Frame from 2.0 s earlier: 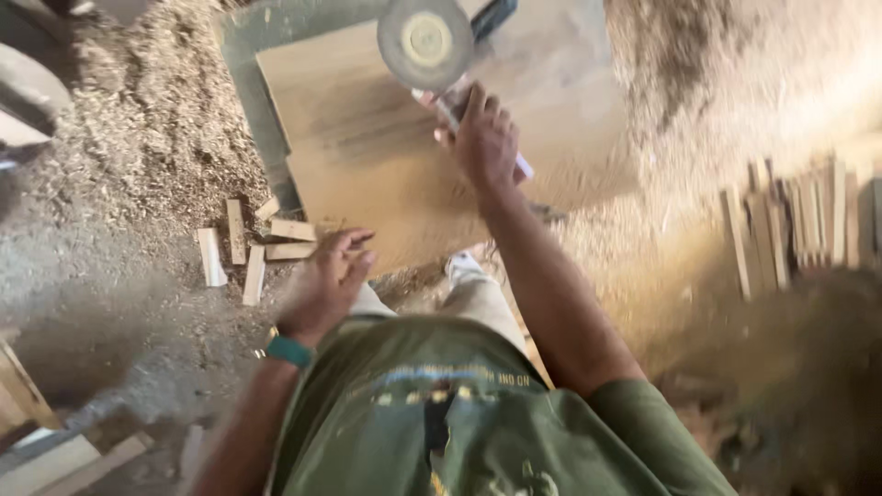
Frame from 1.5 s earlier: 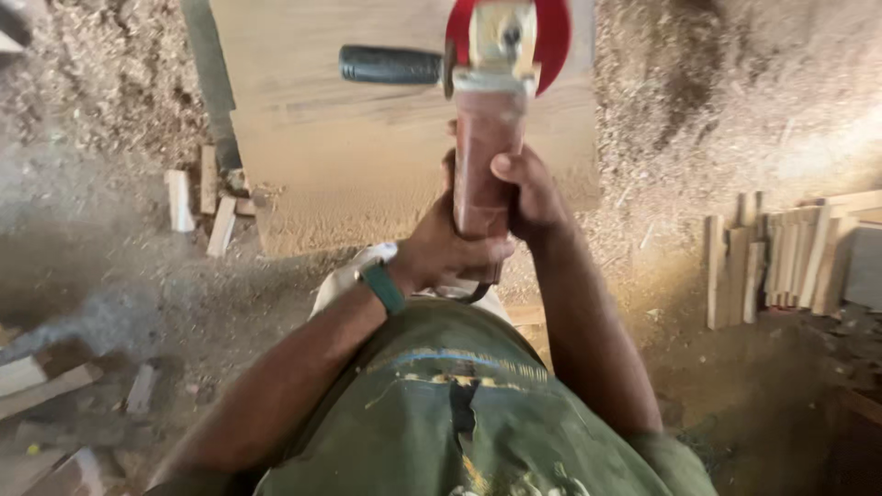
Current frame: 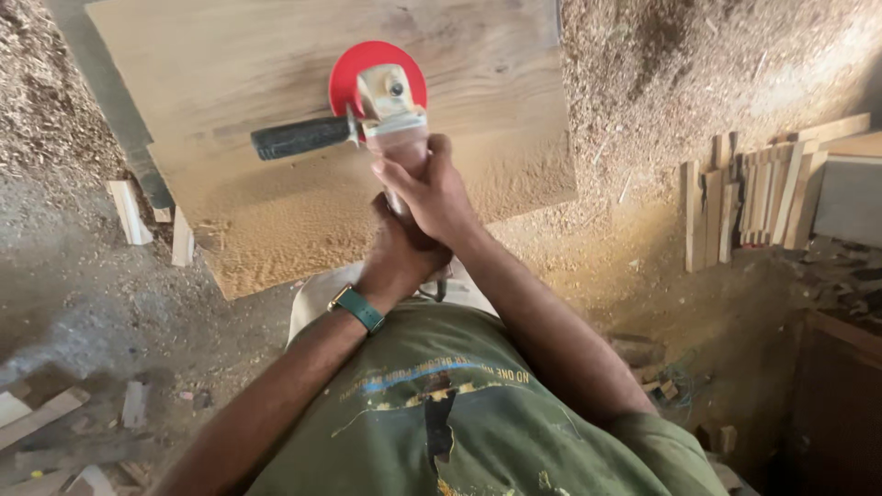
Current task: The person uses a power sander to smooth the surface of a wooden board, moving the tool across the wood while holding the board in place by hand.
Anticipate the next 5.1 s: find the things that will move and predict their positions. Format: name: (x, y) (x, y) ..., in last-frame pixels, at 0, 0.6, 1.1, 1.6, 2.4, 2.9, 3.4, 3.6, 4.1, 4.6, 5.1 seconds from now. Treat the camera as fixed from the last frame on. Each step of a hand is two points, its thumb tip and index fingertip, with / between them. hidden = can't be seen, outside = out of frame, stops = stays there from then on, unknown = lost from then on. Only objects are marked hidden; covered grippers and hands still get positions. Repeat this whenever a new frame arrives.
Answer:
angle grinder sander with red disc: (397, 138) (487, 131) (513, 117) (507, 110) (468, 85) (464, 94) (360, 90) (366, 61) (473, 52) (494, 61) (496, 36)
left hand: (458, 241)/(433, 196) (494, 227)/(502, 176) (509, 217)/(512, 162) (504, 208)/(486, 136) (482, 202)/(493, 168) (493, 200)/(487, 143) (405, 159)/(408, 133) (446, 169)/(425, 117) (509, 161)/(507, 103) (506, 185)/(520, 140) (513, 159)/(486, 75)
right hand: (389, 169)/(423, 145) (475, 142)/(496, 130) (499, 119)/(520, 115) (492, 113)/(513, 108) (456, 108)/(481, 97) (460, 108)/(489, 100) (353, 110)/(390, 98) (356, 90)/(374, 63) (459, 60)/(492, 55) (485, 69)/(511, 65) (485, 39)/(512, 39)

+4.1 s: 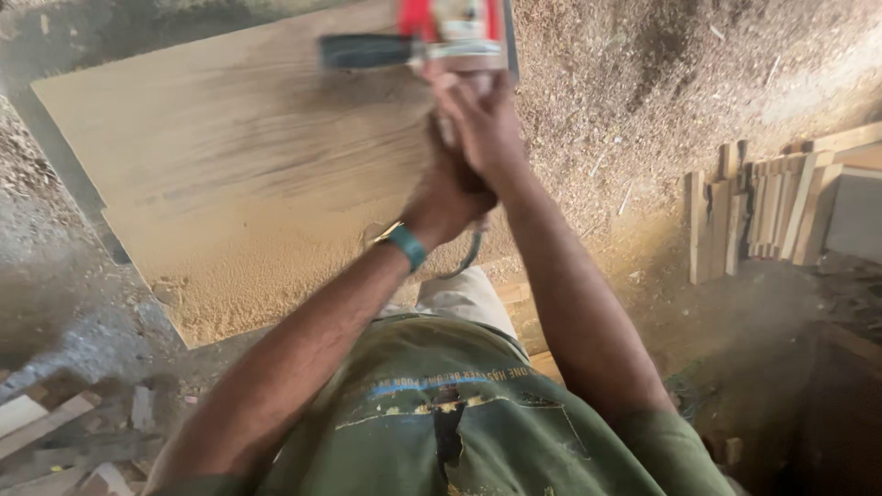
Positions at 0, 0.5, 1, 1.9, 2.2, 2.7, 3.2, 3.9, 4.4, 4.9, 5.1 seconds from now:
angle grinder sander with red disc: (462, 63) (486, 72) (488, 47) (479, 102) (438, 75) (426, 125) (490, 122) (514, 128) (516, 125) (520, 126) (475, 126)
left hand: (502, 176)/(498, 118) (500, 199)/(513, 153) (506, 174)/(476, 89) (486, 222)/(496, 192) (481, 197)/(485, 163) (469, 231)/(472, 188) (516, 226)/(515, 172) (523, 236)/(522, 181) (516, 231)/(492, 157) (515, 232)/(508, 165) (509, 232)/(514, 161)
right hand: (447, 75)/(482, 66) (474, 85)/(501, 76) (473, 54)/(502, 49) (467, 113)/(489, 107) (415, 111)/(450, 74) (406, 157)/(418, 124) (474, 147)/(495, 117) (497, 138)/(519, 134) (502, 136)/(522, 125) (506, 135)/(522, 123) (469, 142)/(492, 132)

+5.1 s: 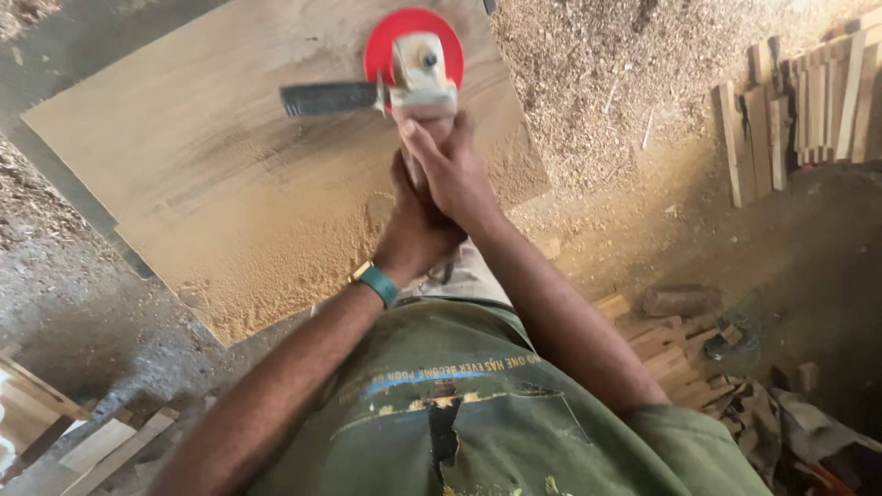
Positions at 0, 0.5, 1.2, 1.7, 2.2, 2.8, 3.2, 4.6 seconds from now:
angle grinder sander with red disc: (425, 110) (392, 124) (419, 55) (454, 47) (429, 26) (287, 158) (441, 91) (457, 100)
left hand: (477, 216)/(467, 142) (446, 230)/(452, 191) (470, 173)/(464, 130) (479, 168)/(477, 125) (481, 149)/(478, 120) (358, 223)/(336, 183) (488, 203)/(486, 151) (473, 221)/(427, 149)
right hand: (420, 128)/(450, 113) (373, 139)/(405, 113) (395, 71)/(415, 53) (435, 70)/(466, 52) (411, 48)/(443, 18) (291, 184)/(324, 159) (431, 108)/(454, 85) (449, 124)/(471, 108)

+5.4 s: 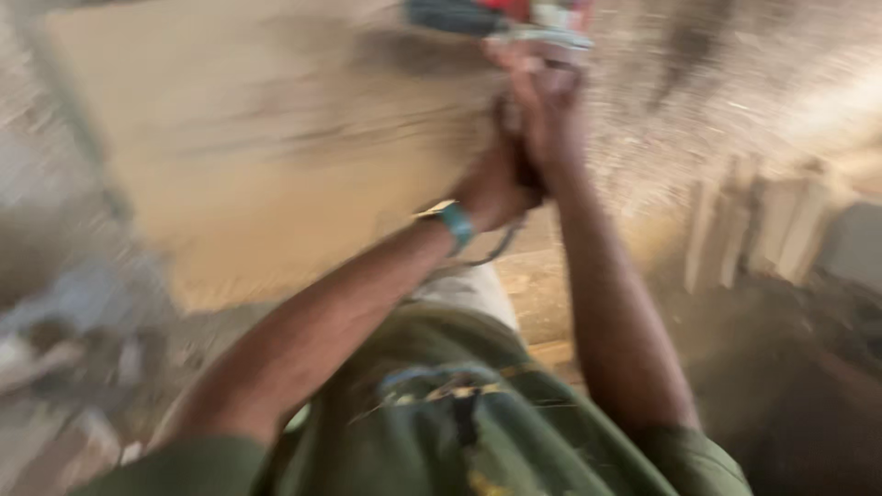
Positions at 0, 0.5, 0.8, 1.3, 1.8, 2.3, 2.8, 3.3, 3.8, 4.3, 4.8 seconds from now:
angle grinder sander with red disc: (537, 55) (291, 113) (361, 110) (516, 114) (337, 151) (548, 134) (512, 97) (480, 87) (549, 87) (439, 112) (603, 128)
left hand: (552, 176)/(542, 116) (324, 177)/(370, 168) (367, 179)/(426, 173) (508, 233)/(505, 204) (416, 236)/(381, 194) (529, 244)/(493, 165) (530, 215)/(537, 150) (526, 202)/(548, 161) (545, 202)/(544, 151) (492, 220)/(483, 173) (575, 248)/(574, 173)
right hand: (519, 72)/(552, 41) (292, 130)/(333, 111) (364, 123)/(400, 95) (510, 131)/(530, 107) (327, 173)/(368, 148) (538, 147)/(549, 128) (491, 126)/(522, 91) (474, 117)/(504, 93) (531, 108)/(553, 85) (424, 137)/(450, 114) (578, 152)/(593, 129)

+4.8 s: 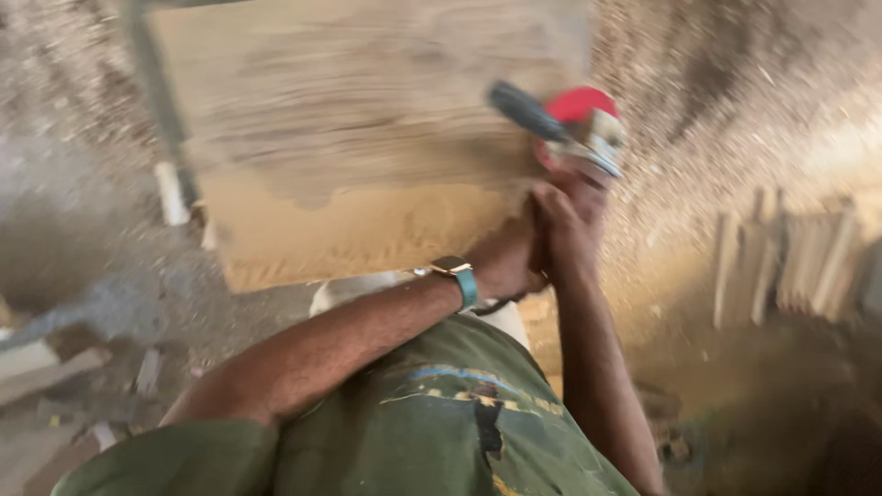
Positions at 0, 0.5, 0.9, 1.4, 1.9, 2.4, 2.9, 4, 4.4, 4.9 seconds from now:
angle grinder sander with red disc: (576, 168) (639, 186) (667, 241) (665, 258) (674, 268) (662, 241) hidden hidden hidden (738, 225)
wide wooden board: (379, 138) (379, 138) (379, 138) (379, 138) (373, 59) (422, 81) (447, 67) (322, 127) (396, 97) (394, 88)
left hand: (552, 277)/(551, 208) (531, 274)/(556, 226) (516, 288)/(526, 241) (259, 155)/(222, 143) (228, 177)/(237, 188) (311, 204)/(309, 215) (258, 101)/(283, 130) (266, 277)/(274, 285) (376, 268)/(369, 255) (438, 251)/(444, 244)
right hand: (555, 189)/(568, 170) (633, 195)/(635, 176) (658, 242)/(649, 228) (660, 253)/(648, 245) (670, 263)/(675, 250) (666, 239)/(665, 227) (605, 112)/(600, 101) (546, 86)/(542, 76) (587, 92)/(585, 80) (712, 235)/(730, 218)

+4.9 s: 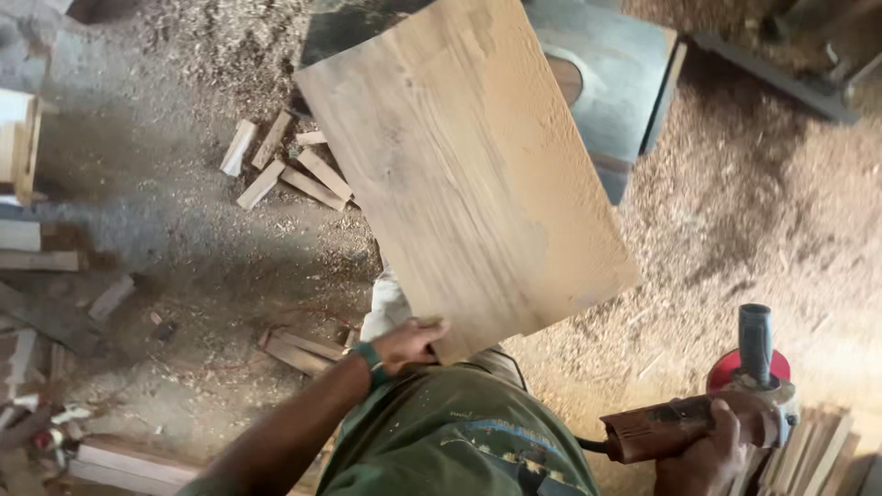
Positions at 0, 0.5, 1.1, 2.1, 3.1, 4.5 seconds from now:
angle grinder sander with red disc: (719, 413) (695, 490) (713, 442) outside (684, 491) (416, 290)
wide wooden board: (469, 179) (517, 198) (476, 221) (451, 243) stops
left hand: (444, 326)/(448, 323) (413, 237)/(426, 245) (352, 273)/(375, 274) (462, 57)/(400, 26) (553, 283)/(550, 270) (435, 358)/(427, 321)
right hand: (695, 413)/(713, 404) (705, 483)/(695, 472) (717, 444)/(718, 433) (692, 489)/(694, 477) (673, 492)/(687, 478) (396, 312)/(419, 288)

